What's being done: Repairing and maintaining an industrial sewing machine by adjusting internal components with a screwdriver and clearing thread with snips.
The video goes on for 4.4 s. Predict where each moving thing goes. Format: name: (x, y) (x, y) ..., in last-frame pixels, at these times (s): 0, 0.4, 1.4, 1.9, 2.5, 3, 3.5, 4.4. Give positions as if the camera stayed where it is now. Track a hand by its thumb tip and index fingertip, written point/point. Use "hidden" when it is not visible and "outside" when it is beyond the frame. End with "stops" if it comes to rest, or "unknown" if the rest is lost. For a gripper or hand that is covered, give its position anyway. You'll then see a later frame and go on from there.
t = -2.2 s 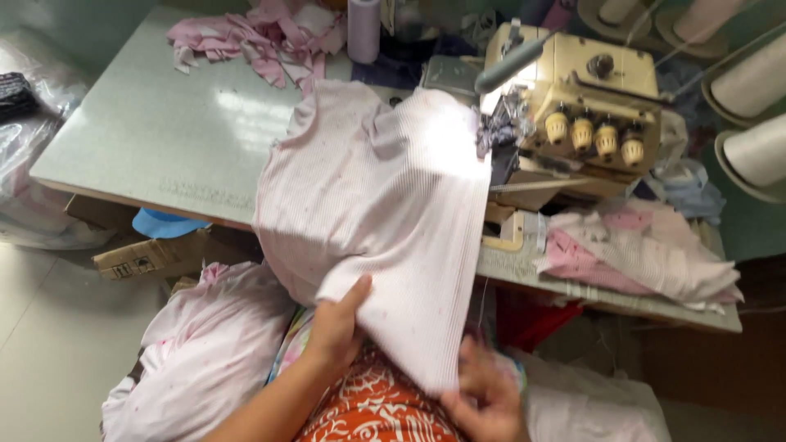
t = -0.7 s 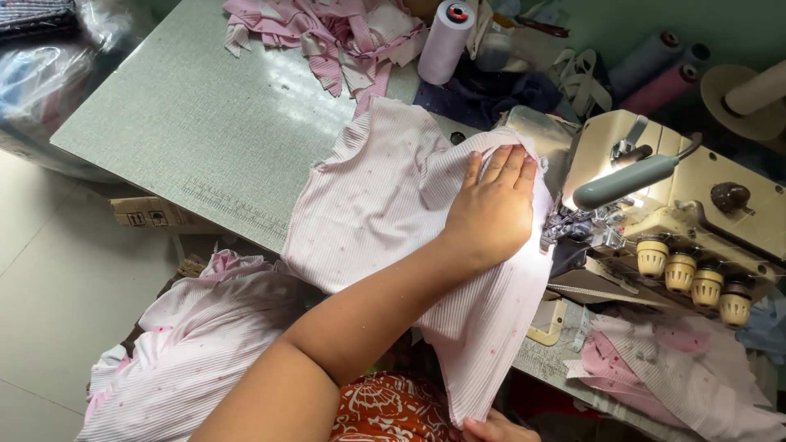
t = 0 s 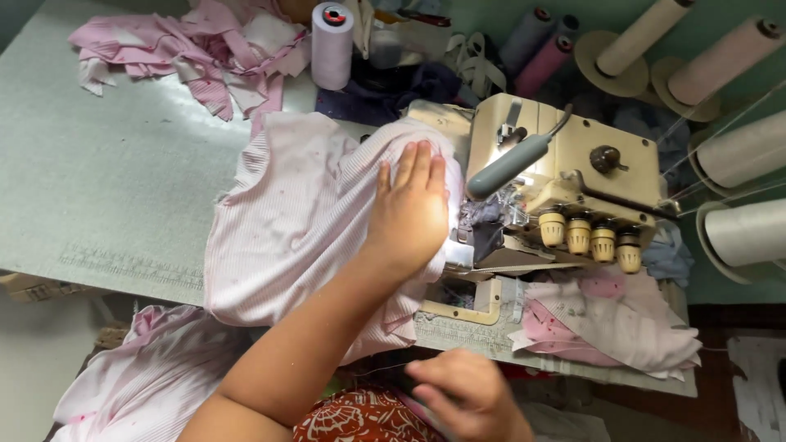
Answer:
pale pink striped garment: (319, 227) (311, 231) (290, 223) stops
red thread snips: (421, 17) (421, 17) outside (364, 217) (398, 206) (445, 219) (376, 159) hidden
metal presser foot arm: (464, 215) (464, 215) (464, 215) (464, 215) (464, 215) (469, 190) (413, 116) (413, 116)
left hand: (444, 189)/(440, 154) (281, 169)/(283, 166) (398, 3)/outside (383, 224)/(382, 198) (395, 206)/(397, 215) (438, 219)/(441, 211) (403, 174)/(372, 153) (417, 246)/(423, 225)
right hand: (419, 389)/(413, 371) (549, 341)/(542, 326) (494, 308)/(486, 312) (612, 324)/(598, 300) (530, 84)/(506, 102) (521, 144)/(528, 114) (524, 142)/(528, 119) (682, 223)/(659, 260)

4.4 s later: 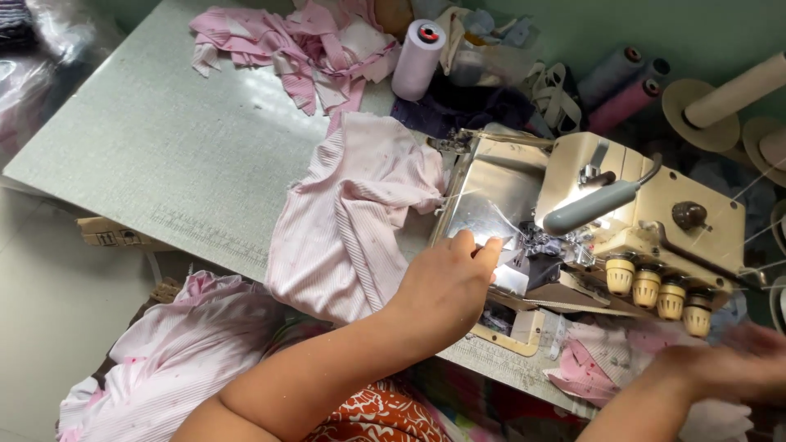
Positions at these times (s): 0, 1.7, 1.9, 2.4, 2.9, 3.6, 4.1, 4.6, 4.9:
red thread snips: hidden hidden hidden (457, 237) (514, 352) (498, 345) (499, 343) (494, 344) (491, 345)
hinged machine front cover: (571, 295) (571, 295) (571, 295) (569, 296) (585, 329) hidden hidden (545, 329) (545, 329)
left hand: (480, 267)/(489, 248) (489, 251)/(495, 214) (472, 214)/(467, 169) (470, 249)/(456, 232) (529, 358)/(543, 310) (507, 349)/(537, 325) (511, 344)/(535, 324) (506, 344)/(528, 325) (505, 345)/(523, 327)
right hand: (763, 297)/(728, 329) (765, 357)/(785, 352) (695, 345)/(704, 355) (563, 284)/(601, 299) (579, 331)/(597, 351) (557, 278)/(572, 292) (600, 266)/(597, 253) (592, 268)/(591, 263) (589, 265)/(582, 263)

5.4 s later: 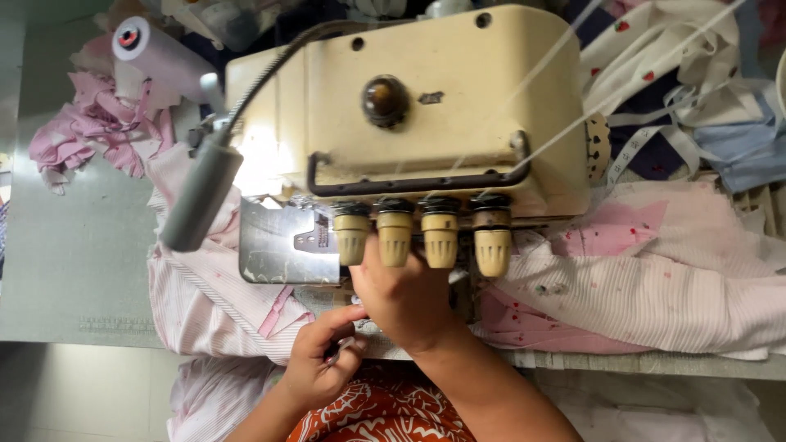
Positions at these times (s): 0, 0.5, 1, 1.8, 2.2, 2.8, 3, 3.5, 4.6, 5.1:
red thread snips: (334, 350) (345, 330) (312, 336) (284, 335) (236, 311) (279, 319) (288, 313) (261, 305) (178, 267) (190, 271)
white sewing thread: hidden (308, 237) (223, 332) (237, 356) (208, 357) (227, 343) (228, 327) (184, 322) (303, 239) (297, 251)
left hand: (354, 341)/(364, 310) (325, 348)/(337, 311) (234, 394)/(244, 402) (218, 387)/(215, 391) (121, 355)/(190, 335) (190, 349)/(218, 344) (196, 330)/(224, 334) (153, 335)/(195, 328) (109, 305)/(101, 264) (144, 282)/(138, 272)
right hand: (383, 239)/(381, 250) (320, 236)/(307, 242) (271, 419)/(230, 376) (272, 406)/(231, 369) (245, 367)/(249, 354) (241, 356)/(244, 348) (237, 346)/(238, 333) (197, 340)/(194, 343) (304, 230)/(308, 238) (301, 230)/(312, 226)

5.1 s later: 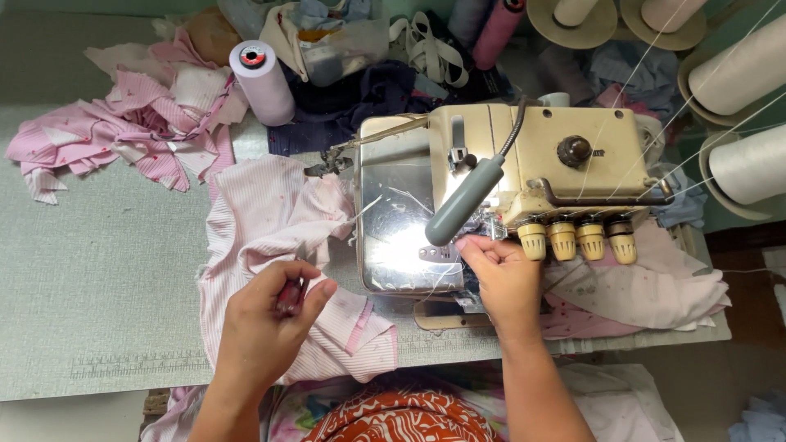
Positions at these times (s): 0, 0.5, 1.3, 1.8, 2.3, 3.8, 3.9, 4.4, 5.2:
red thread snips: (292, 289) (320, 279) stops
white sewing thread: (450, 260) (460, 272) (479, 236) (479, 233) (478, 233) (510, 296) (510, 299) (517, 298) (498, 256)
left hand: (329, 288)/(315, 280) (459, 287)/(438, 276) (468, 240)/(458, 249) (469, 233)/(456, 243) (472, 229)/(454, 239) (511, 294)/(505, 302) (510, 297)/(505, 302) (525, 328)/(508, 294) (494, 257)/(484, 258)
right hand: (463, 242)/(460, 240) (488, 261)/(484, 235) (523, 300)/(496, 311) (542, 284)/(504, 307) (535, 293)/(500, 308) (493, 321)/(507, 330) (488, 329)/(501, 328) (532, 300)/(526, 305) (525, 257)/(531, 261)

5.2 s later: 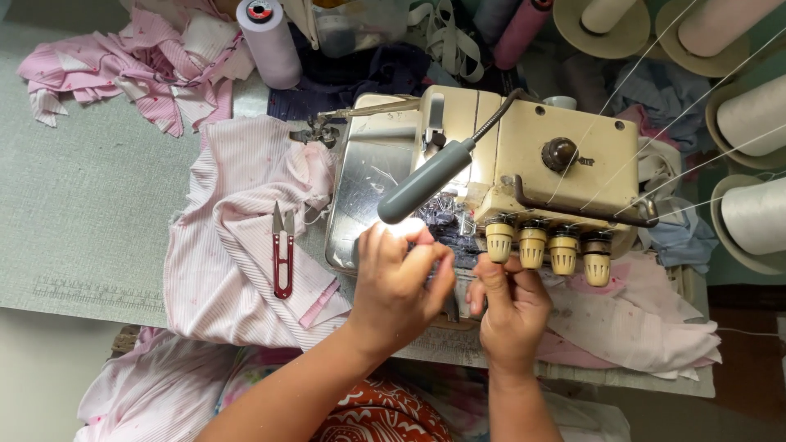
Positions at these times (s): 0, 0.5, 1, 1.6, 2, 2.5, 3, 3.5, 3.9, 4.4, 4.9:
white sewing thread: (452, 255) (436, 226) (443, 224) (441, 224) (446, 224) (446, 224) (448, 224) (440, 232) (433, 231) (428, 234) (427, 234)
left hand: (447, 256)/(437, 255) (435, 232)/(427, 243) (440, 229)/(430, 246) (434, 226)/(432, 241) (438, 226)/(436, 244) (440, 222)/(439, 244) (436, 221)/(439, 241) (452, 253)/(428, 242) (420, 234)/(423, 247) (420, 241)/(421, 252) (426, 239)/(421, 252)
right hand: (487, 264)/(492, 269) (627, 221)/(622, 198) (607, 223)/(624, 204) (627, 206)/(618, 191) (613, 207)/(602, 208) (617, 201)/(621, 195) (700, 252)/(683, 272) (490, 343)/(468, 342) (464, 316)/(440, 315) (465, 321)/(444, 319) (453, 328)/(432, 317)

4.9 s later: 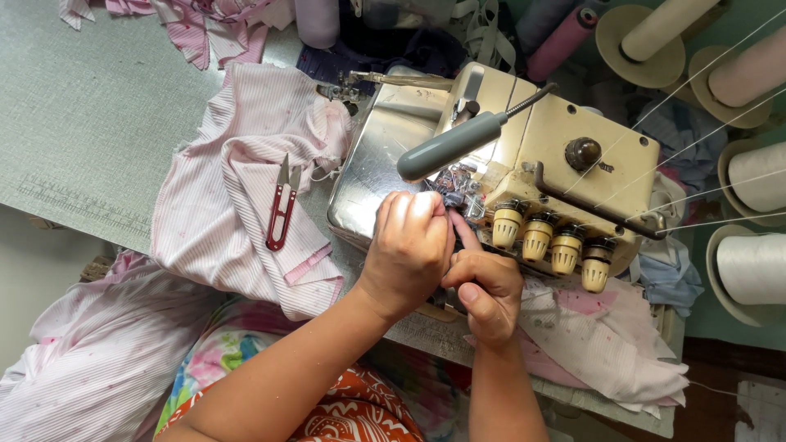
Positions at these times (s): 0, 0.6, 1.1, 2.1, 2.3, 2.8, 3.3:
hinged machine front cover: (476, 286) (476, 286) (476, 286) (476, 286) (491, 270) (468, 239) (468, 239)
left hand: (445, 211)/(436, 225) (448, 210)/(438, 219) (456, 220)/(441, 208) (472, 348)/(434, 288) (484, 355)/(455, 262) (492, 426)/(557, 354) (392, 145)/(406, 131)
right hand: (459, 297)/(436, 287) (483, 291)/(448, 282) (527, 305)/(473, 298) unknown

